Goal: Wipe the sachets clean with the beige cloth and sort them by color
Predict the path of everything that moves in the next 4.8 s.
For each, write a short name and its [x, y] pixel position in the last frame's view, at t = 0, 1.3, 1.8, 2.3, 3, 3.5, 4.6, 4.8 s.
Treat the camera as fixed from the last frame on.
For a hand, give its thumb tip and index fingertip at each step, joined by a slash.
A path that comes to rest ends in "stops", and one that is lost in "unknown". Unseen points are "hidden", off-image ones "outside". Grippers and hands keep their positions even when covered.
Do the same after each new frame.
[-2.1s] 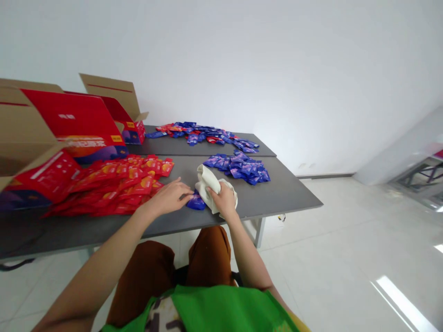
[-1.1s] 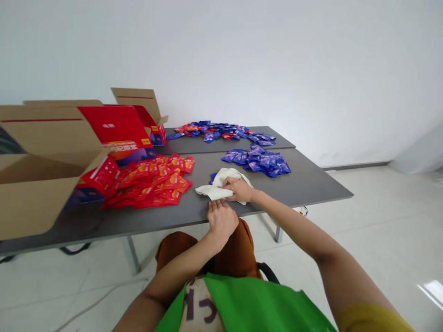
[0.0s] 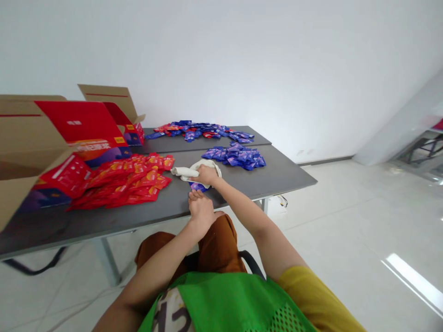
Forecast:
beige cloth: [199, 171] [201, 162] [198, 163] [202, 159] [202, 161] [203, 160] [205, 153] [202, 153]
blue sachet: [197, 187] [193, 171] [193, 171] [193, 171] [191, 170] [192, 170] [190, 159] [190, 162]
left hand: [218, 208]/[199, 191] [197, 176]/[183, 169] [195, 173]/[181, 165] [193, 174]/[187, 167] [194, 172]/[174, 155] [192, 171]/[186, 166] [197, 167]/[183, 154] [194, 169]/[183, 154]
right hand: [189, 180]/[197, 173] [189, 165]/[198, 164] [192, 170]/[196, 167] [193, 166]/[198, 164] [195, 168]/[199, 167] [195, 168]/[199, 165] [203, 148]/[204, 151] [198, 152]/[197, 157]

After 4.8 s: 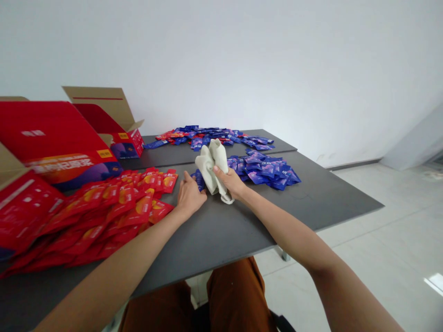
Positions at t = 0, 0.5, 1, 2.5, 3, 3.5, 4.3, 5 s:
beige cloth: [215, 170] [212, 180] [213, 179] [233, 219] [234, 222] [235, 224] [225, 217] [227, 209]
blue sachet: [198, 180] [206, 197] [203, 195] [188, 177] [244, 170] [236, 169] stops
blue sachet: [197, 145] [197, 145] [197, 145] [197, 145] [197, 145] [197, 145] [196, 145] [203, 160]
left hand: [204, 191]/[189, 170] [206, 192]/[186, 176] [205, 196]/[174, 166] [187, 179]/[186, 183] [241, 166]/[237, 164] [215, 155]/[213, 156] [207, 150]/[197, 147] [201, 166]/[195, 158]
right hand: [210, 169]/[208, 174] [205, 192]/[203, 185] [207, 193]/[203, 182] [206, 214]/[219, 206] unknown

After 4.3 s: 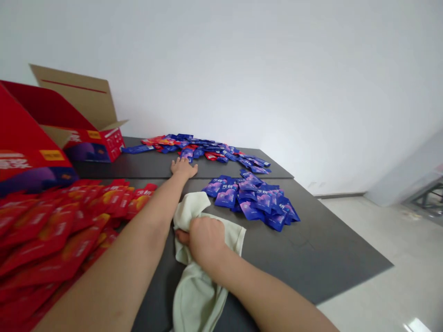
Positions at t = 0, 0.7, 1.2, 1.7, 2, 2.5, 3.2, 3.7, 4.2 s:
beige cloth: [203, 263] [207, 251] [215, 229] [205, 229] [200, 233] [190, 238] [191, 250] [191, 245] [193, 245]
blue sachet: [187, 156] [190, 176] [194, 200] [185, 216] [168, 231] [151, 230] [139, 228] [163, 211] [157, 203]
left hand: [198, 164]/[187, 158] [186, 184]/[182, 173] [198, 219]/[204, 208] [159, 254]/[186, 249] [140, 263]/[165, 261] [167, 264]/[166, 265] [153, 262]/[154, 237] [168, 245]/[175, 233] [168, 254]/[169, 255]
right hand: [180, 232]/[193, 234] [189, 212]/[202, 216] [207, 192]/[215, 200] [207, 194]/[214, 206] [197, 201]/[207, 210] [165, 231]/[175, 220] [170, 229]/[175, 228] [179, 220]/[179, 216] [161, 232]/[169, 230]

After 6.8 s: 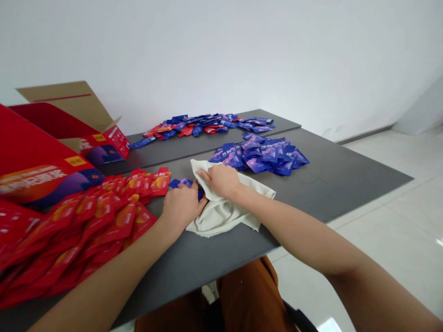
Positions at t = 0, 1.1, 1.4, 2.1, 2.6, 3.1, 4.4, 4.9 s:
beige cloth: [225, 201] [212, 217] [215, 218] [213, 220] [216, 205] [214, 213] [209, 227] [212, 216]
blue sachet: [187, 187] [207, 173] [203, 177] [193, 188] [187, 195] [208, 172] hidden [263, 141]
left hand: [207, 194]/[195, 184] [189, 188]/[191, 180] unknown
right hand: [195, 170]/[210, 176] [179, 198]/[181, 187] [179, 196]/[190, 193] [180, 196]/[178, 189] [190, 182]/[191, 173] [184, 190]/[184, 179] [183, 196]/[197, 183] unknown

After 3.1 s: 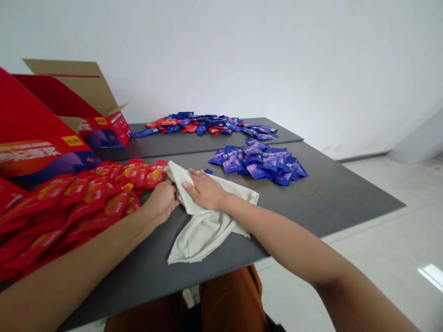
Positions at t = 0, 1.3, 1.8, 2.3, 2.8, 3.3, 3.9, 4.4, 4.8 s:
beige cloth: [208, 214] [201, 228] [205, 217] [208, 206] [212, 197] [222, 195] [214, 210] [210, 199] [206, 206]
blue sachet: [207, 172] hidden [265, 148] [267, 159] stops
blue sachet: [201, 129] [201, 129] [201, 129] [201, 129] [201, 129] [203, 126] [183, 126] [172, 191] [173, 204]
right hand: [181, 186]/[182, 175] [179, 192]/[194, 181] unknown

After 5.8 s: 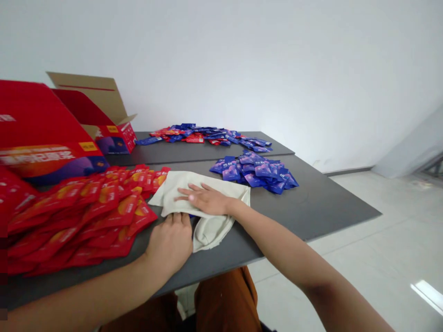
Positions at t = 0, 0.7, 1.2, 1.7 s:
beige cloth: [206, 205] [198, 209] [201, 213] [201, 195]
blue sachet: [193, 218] hidden hidden [183, 212]
left hand: [182, 225]/[184, 216] [186, 231]/[187, 235] [190, 231]/[188, 238] [190, 227]/[187, 219]
right hand: [190, 190]/[176, 189] [181, 214]/[167, 209] [179, 214]/[167, 211] [177, 195]/[171, 189]

